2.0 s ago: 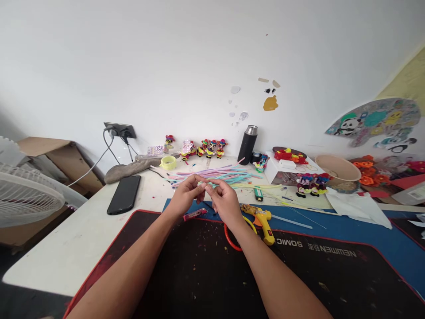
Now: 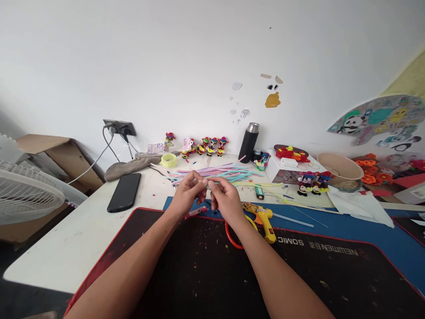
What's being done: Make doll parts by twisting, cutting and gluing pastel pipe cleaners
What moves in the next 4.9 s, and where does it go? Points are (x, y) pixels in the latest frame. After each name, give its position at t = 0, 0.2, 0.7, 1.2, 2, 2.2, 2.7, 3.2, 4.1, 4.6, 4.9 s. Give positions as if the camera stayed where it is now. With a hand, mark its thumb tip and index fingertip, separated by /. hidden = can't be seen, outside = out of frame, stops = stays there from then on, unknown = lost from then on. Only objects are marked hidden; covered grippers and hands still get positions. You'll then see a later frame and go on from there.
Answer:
left hand: (208, 179)/(201, 183) (210, 180)/(204, 183) (213, 184)/(210, 177) (211, 181)/(208, 184) (213, 186)/(210, 180) (213, 186)/(211, 181) (210, 182)/(212, 175) (208, 181)/(211, 177) (209, 179)/(207, 184) (209, 185)/(209, 183) (210, 182)/(207, 181)
right hand: (209, 181)/(205, 182) (210, 181)/(205, 184) (215, 178)/(215, 188) (213, 178)/(212, 190) stops

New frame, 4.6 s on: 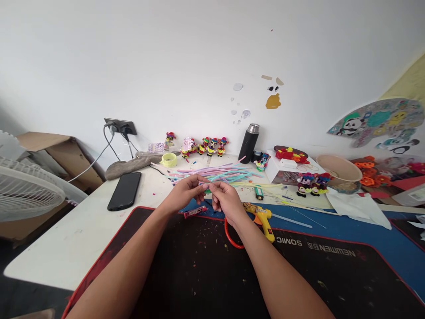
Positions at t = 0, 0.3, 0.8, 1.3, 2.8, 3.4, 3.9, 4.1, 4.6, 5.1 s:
small twisted pastel pipe cleaner piece: (208, 187) (207, 182) (206, 182) (197, 178) (197, 177) (197, 178) (199, 179) (199, 180) (199, 181) (204, 194)
scissors with red and yellow handles: (228, 234) (228, 234) (228, 234) (228, 234) (228, 234) (227, 228) (227, 229) (235, 228) (236, 224) (208, 211)
yellow hot glue gun: (262, 217) (262, 217) (262, 217) (262, 217) (304, 231) stops
left hand: (209, 185)/(209, 183) (210, 182)/(207, 181) (210, 182)/(207, 180) (203, 176)/(201, 175) (202, 178)/(201, 178) (203, 178)/(202, 179) (204, 179)/(202, 180) (204, 179)/(202, 180) (205, 181)/(204, 183) (207, 186)/(213, 184)

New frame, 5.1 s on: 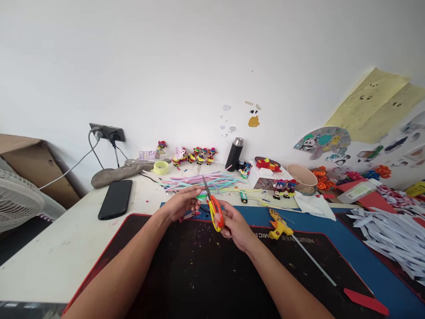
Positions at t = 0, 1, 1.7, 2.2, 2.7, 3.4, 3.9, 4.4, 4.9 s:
small twisted pastel pipe cleaner piece: (199, 198) (192, 182) (190, 179) (193, 181) (197, 182) stops
scissors with red and yellow handles: (213, 206) (217, 193) (218, 197) (216, 200) (215, 202) (214, 204) (214, 204) stops
left hand: (202, 191)/(206, 189) (194, 181)/(192, 178) (191, 177)/(190, 179) (193, 178)/(192, 181) (200, 180)/(196, 183) (198, 180)/(195, 184) (199, 181)/(195, 185) (199, 182)/(193, 189) (199, 182)/(193, 189)
right hand: (215, 213)/(212, 204) (210, 198)/(205, 194) (214, 193)/(202, 196) (202, 202)/(200, 201) (200, 205)/(198, 202) (200, 207)/(199, 205) (199, 208)/(200, 208) (201, 206)/(201, 210) (202, 210)/(201, 211)

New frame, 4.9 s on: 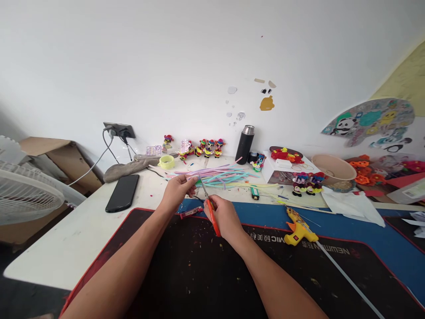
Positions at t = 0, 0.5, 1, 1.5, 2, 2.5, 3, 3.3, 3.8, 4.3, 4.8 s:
small twisted pastel pipe cleaner piece: (197, 180) (198, 181) (197, 181) (198, 180) (199, 182) (193, 177) (190, 176) (192, 177) (191, 177) (188, 179) (187, 178)
scissors with red and yellow handles: (210, 206) (210, 205) (209, 205) (218, 198) (219, 197) (217, 195) (213, 199) (213, 200) (209, 199) (207, 196) (209, 203)
left hand: (200, 177)/(195, 184) (200, 177)/(195, 184) (200, 176)/(195, 181) (201, 179)/(199, 181) (205, 183)/(204, 183) (200, 179)/(199, 178) (194, 179)/(195, 176) (195, 180)/(195, 175) (196, 179)/(195, 181) (191, 181)/(188, 185) (190, 180)/(188, 184)
right hand: (205, 207)/(204, 208) (205, 208)/(204, 208) (206, 207)/(205, 209) (208, 191)/(209, 199) (211, 189)/(211, 198) (217, 184)/(206, 189) (204, 197)/(202, 197) (202, 197)/(201, 199) (197, 198)/(199, 198) (197, 196)/(199, 196) (198, 202)/(201, 202)

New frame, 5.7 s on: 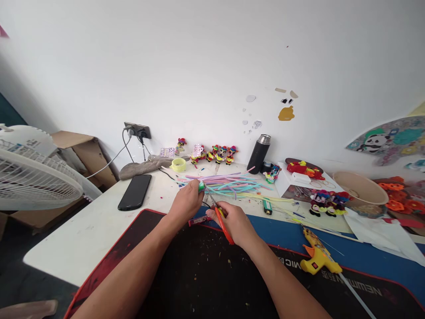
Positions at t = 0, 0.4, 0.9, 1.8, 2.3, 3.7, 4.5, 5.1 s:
small twisted pastel pipe cleaner piece: (201, 186) (202, 187) (201, 188) (202, 186) (206, 187) (218, 201) (218, 198) (207, 186)
scissors with red and yellow handles: (218, 214) (218, 216) (218, 216) (225, 207) (229, 206) (234, 205) stops
left hand: (200, 190)/(201, 192) (200, 192)/(201, 193) (201, 192)/(201, 194) (209, 189)/(203, 191) (213, 190)/(210, 186) (226, 207)/(231, 201) (224, 205)/(221, 195) (206, 181)/(210, 183)
right hand: (208, 212)/(218, 219) (209, 213)/(218, 220) (214, 212)/(215, 219) (212, 206)/(212, 206) (217, 201)/(215, 205) (220, 198)/(219, 203) stops

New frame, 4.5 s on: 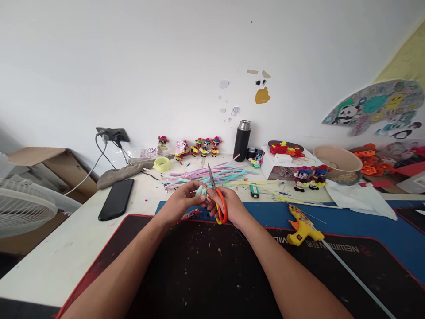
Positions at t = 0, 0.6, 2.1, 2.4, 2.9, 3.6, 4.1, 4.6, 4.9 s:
small twisted pastel pipe cleaner piece: (202, 191) (190, 181) (193, 182) (194, 181) (195, 182) (207, 191) stops
scissors with red and yellow handles: (216, 195) (216, 195) (210, 205) (210, 206) (212, 213) stops
left hand: (207, 197)/(205, 188) (188, 176)/(193, 177) (190, 180)/(190, 177) (192, 181)/(190, 178) (193, 182)/(191, 178) (206, 191)/(206, 188) (207, 192)/(206, 191) stops
right hand: (204, 189)/(207, 198) (205, 191)/(206, 198) (215, 207)/(213, 200) (215, 210)/(213, 206) (208, 198)/(206, 192) (206, 195)/(206, 189) (206, 195)/(207, 191) stops

